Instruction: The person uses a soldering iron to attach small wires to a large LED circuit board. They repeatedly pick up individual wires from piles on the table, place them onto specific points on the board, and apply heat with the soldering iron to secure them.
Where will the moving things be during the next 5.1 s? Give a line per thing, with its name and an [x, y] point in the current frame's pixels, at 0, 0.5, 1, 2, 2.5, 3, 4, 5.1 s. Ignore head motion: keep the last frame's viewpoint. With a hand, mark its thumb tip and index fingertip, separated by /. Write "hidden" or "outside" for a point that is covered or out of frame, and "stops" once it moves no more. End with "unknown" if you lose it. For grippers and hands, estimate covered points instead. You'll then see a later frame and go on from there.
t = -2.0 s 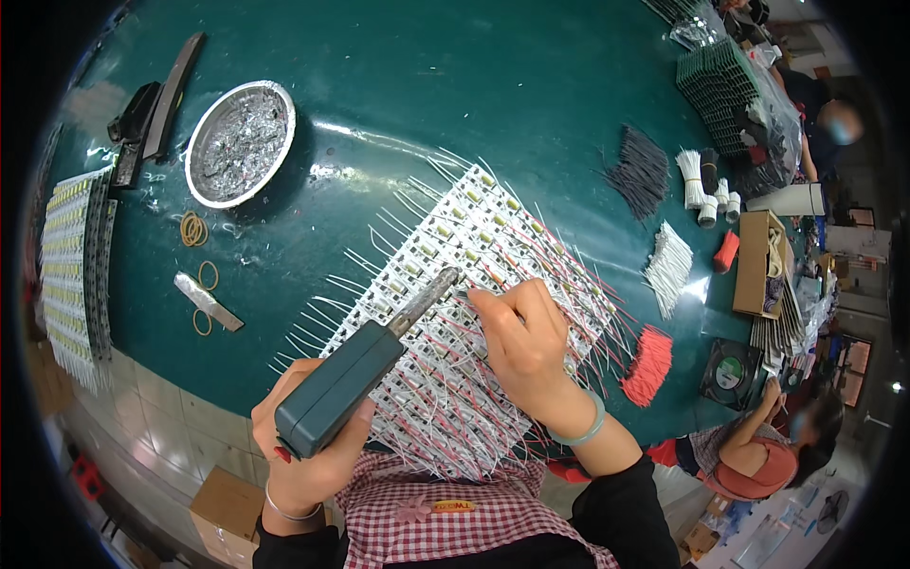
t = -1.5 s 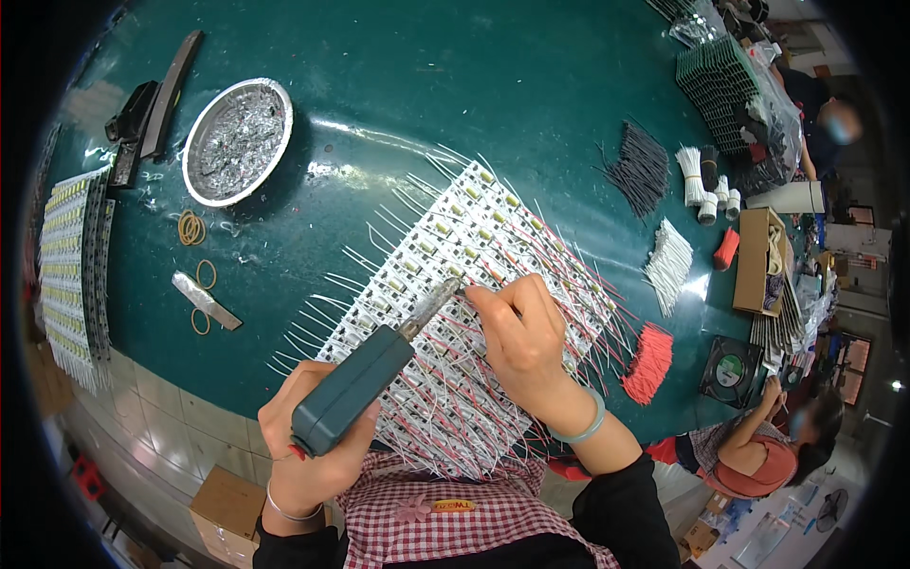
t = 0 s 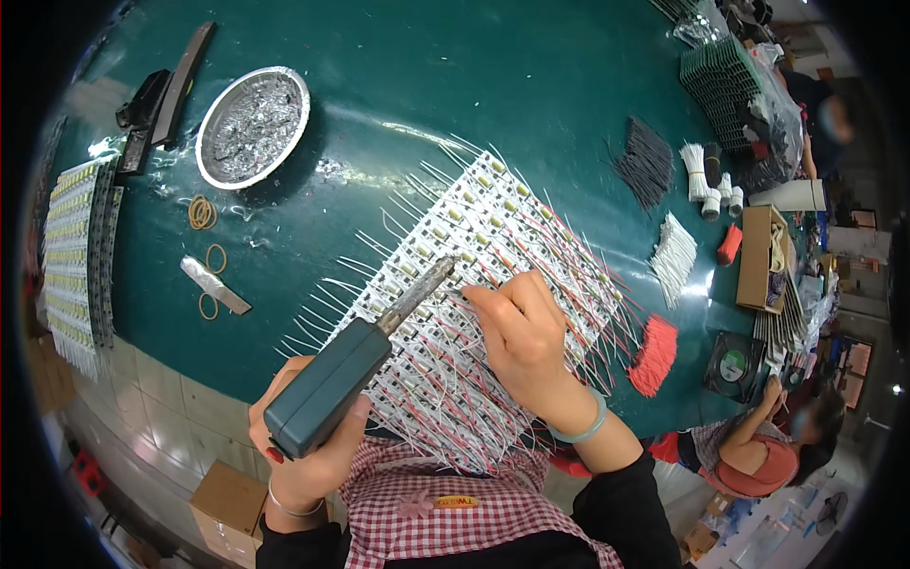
dark green soldering gun: [344, 370] [350, 379] [365, 382] [366, 380] [101, 333] [256, 381] [316, 401] [343, 405]
left hand: [360, 402]/[340, 372] [363, 406]/[344, 383] [367, 410]/[352, 394] [370, 406]/[355, 391] [162, 344]/[129, 315] [293, 407]/[254, 371] [336, 430]/[312, 396] [353, 428]/[339, 406]
right hand: [484, 311]/[474, 295] [483, 310]/[472, 299] [482, 310]/[473, 299] [484, 307]/[473, 294] [484, 307]/[471, 294] [503, 319]/[496, 307] [467, 335]/[455, 323] [468, 323]/[459, 315]

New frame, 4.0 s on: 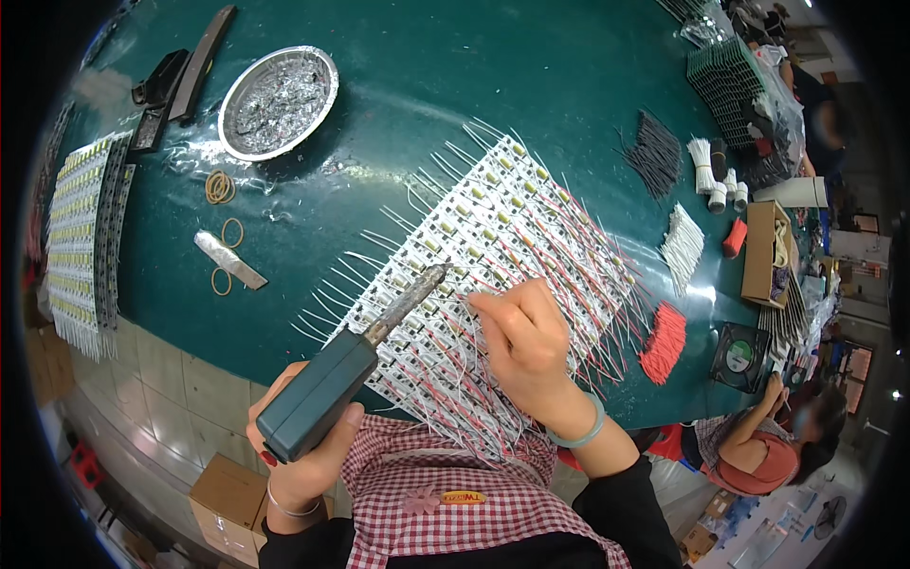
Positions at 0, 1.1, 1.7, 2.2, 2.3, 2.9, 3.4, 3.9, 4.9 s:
dark green soldering gun: [331, 378] [359, 383] [368, 381] [358, 386] [345, 392] [327, 398] [347, 399] [342, 396] [361, 394]
left hand: [351, 408]/[327, 373] [369, 407]/[355, 383] [374, 407]/[363, 387] [368, 408]/[358, 385] [363, 411]/[349, 389] [351, 422]/[334, 395] [359, 420]/[344, 397] [357, 419]/[341, 395] [366, 417]/[352, 405]

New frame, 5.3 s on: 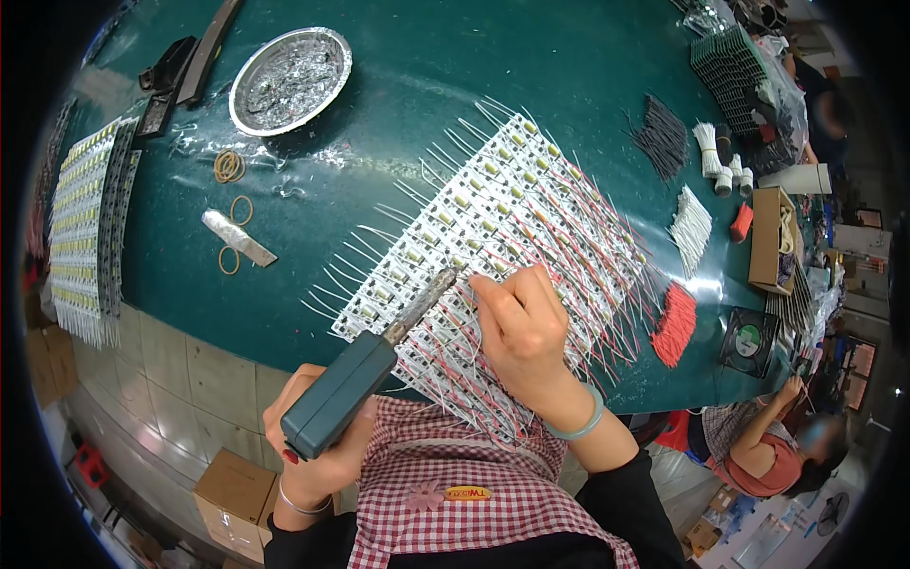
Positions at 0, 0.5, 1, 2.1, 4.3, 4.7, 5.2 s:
dark green soldering gun: [353, 378] [334, 390] [350, 393] [348, 392] [198, 280] [182, 333] [189, 343]
left hand: [367, 400]/[352, 380] [357, 416]/[339, 388] [362, 416]/[345, 395] [361, 413]/[342, 396] [231, 314]/[208, 286] [233, 350]/[197, 318] [242, 361]/[210, 330]
right hand: [483, 293]/[479, 282] [483, 305]/[479, 292] [469, 311]/[464, 299] [467, 309]/[465, 299] [656, 187]/[657, 184] [661, 147]/[663, 145] [663, 144]/[668, 141]

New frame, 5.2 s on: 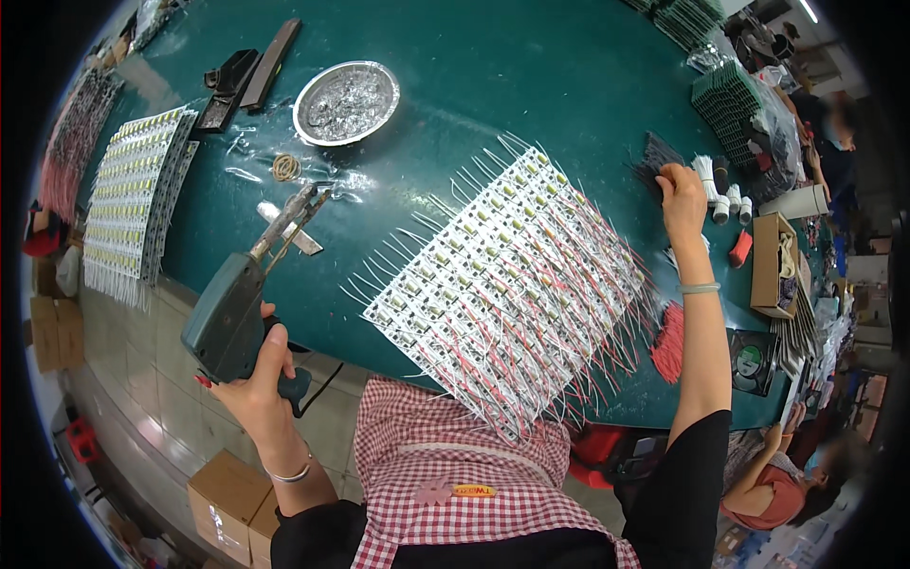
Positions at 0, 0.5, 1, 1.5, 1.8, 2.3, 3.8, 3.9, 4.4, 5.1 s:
dark green soldering gun: [230, 306] [224, 312] [228, 326] [281, 353] [307, 375] [361, 393] [338, 404] [332, 404] [336, 403] [352, 405]
small bunch of black wires: hidden [664, 169] [635, 171] [586, 208] [464, 315] [458, 314] [475, 322] [480, 331] [438, 319] [446, 324]
left hand: [276, 328]/[250, 299] [274, 336]/[240, 300] [271, 351]/[240, 317] [323, 395]/[295, 341] [346, 413]/[321, 361] [372, 417]/[359, 393] [356, 422]/[346, 399] [352, 425]/[341, 403] [354, 427]/[342, 402] [364, 424]/[352, 403]
right hand: [661, 177]/[665, 174] [671, 175]/[668, 172] [646, 193]/[642, 190] [597, 228]/[588, 222] [485, 330]/[473, 316] [477, 338]/[466, 315] [491, 344]/[483, 323] [494, 352]/[485, 331] [465, 344]/[449, 320] [464, 343]/[455, 323]

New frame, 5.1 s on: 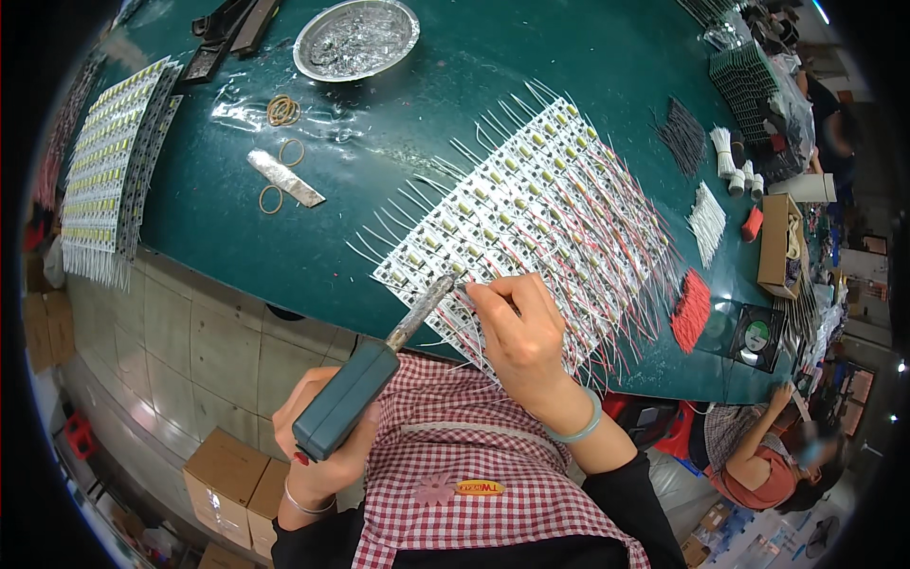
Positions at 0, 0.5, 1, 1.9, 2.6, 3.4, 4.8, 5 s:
dark green soldering gun: [358, 384] [367, 382] [343, 395] [335, 393] [349, 400] [359, 394] [316, 405] [318, 403]
small bunch of black wires: [465, 286] [466, 286] [467, 286] [441, 303] [453, 303] [455, 302] [435, 310] [433, 310]
left hand: [372, 405]/[358, 382] [377, 404]/[365, 388] [363, 414]/[350, 392] [358, 415]/[342, 389] [362, 417]/[349, 395] [369, 418]/[357, 400] [342, 425]/[323, 400] [343, 424]/[323, 400]
right hand: [484, 308]/[476, 285] [486, 308]/[478, 286] [487, 309]/[478, 286] [469, 316]/[455, 301] [470, 318]/[465, 303] [470, 318]/[466, 303] [457, 330]/[444, 310] [457, 330]/[442, 308]

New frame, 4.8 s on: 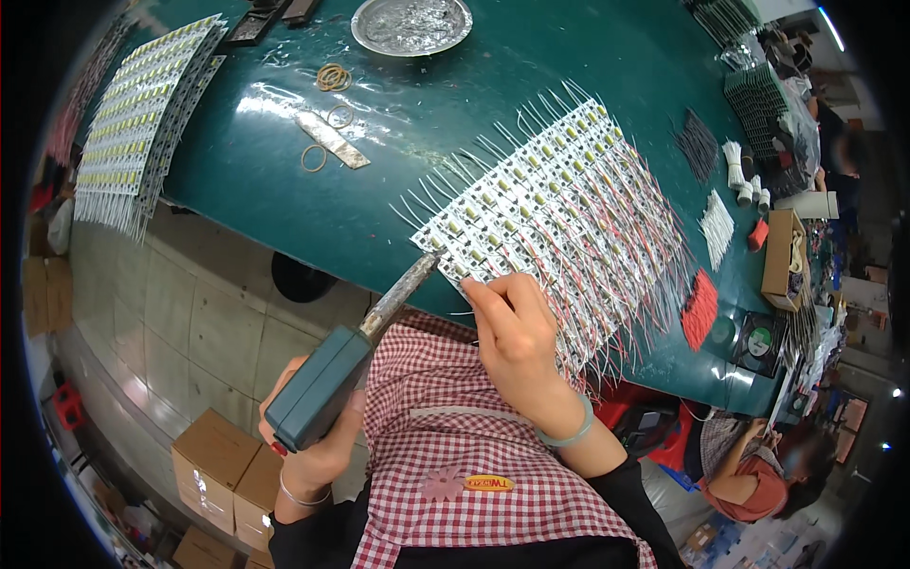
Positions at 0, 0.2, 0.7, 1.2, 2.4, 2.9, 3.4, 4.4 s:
dark green soldering gun: [330, 373] [333, 370] [345, 378] [364, 378] [320, 368] [146, 274] [200, 191] [415, 30]
small bunch of black wires: [462, 283] [459, 284] [468, 285] [470, 290] [472, 297] [688, 239] [682, 150] hidden
left hand: [356, 396]/[339, 368] [357, 395]/[339, 367] [363, 402]/[351, 376] [372, 399]/[361, 379] [350, 393]/[325, 364] [185, 286]/[158, 254] unknown
right hand: [481, 306]/[472, 283] [480, 307]/[469, 282] [483, 307]/[478, 285] [483, 305]/[481, 289] [484, 313]/[483, 299] [692, 250]/[695, 246] [686, 158]/[689, 156] [708, 300]/[711, 288]

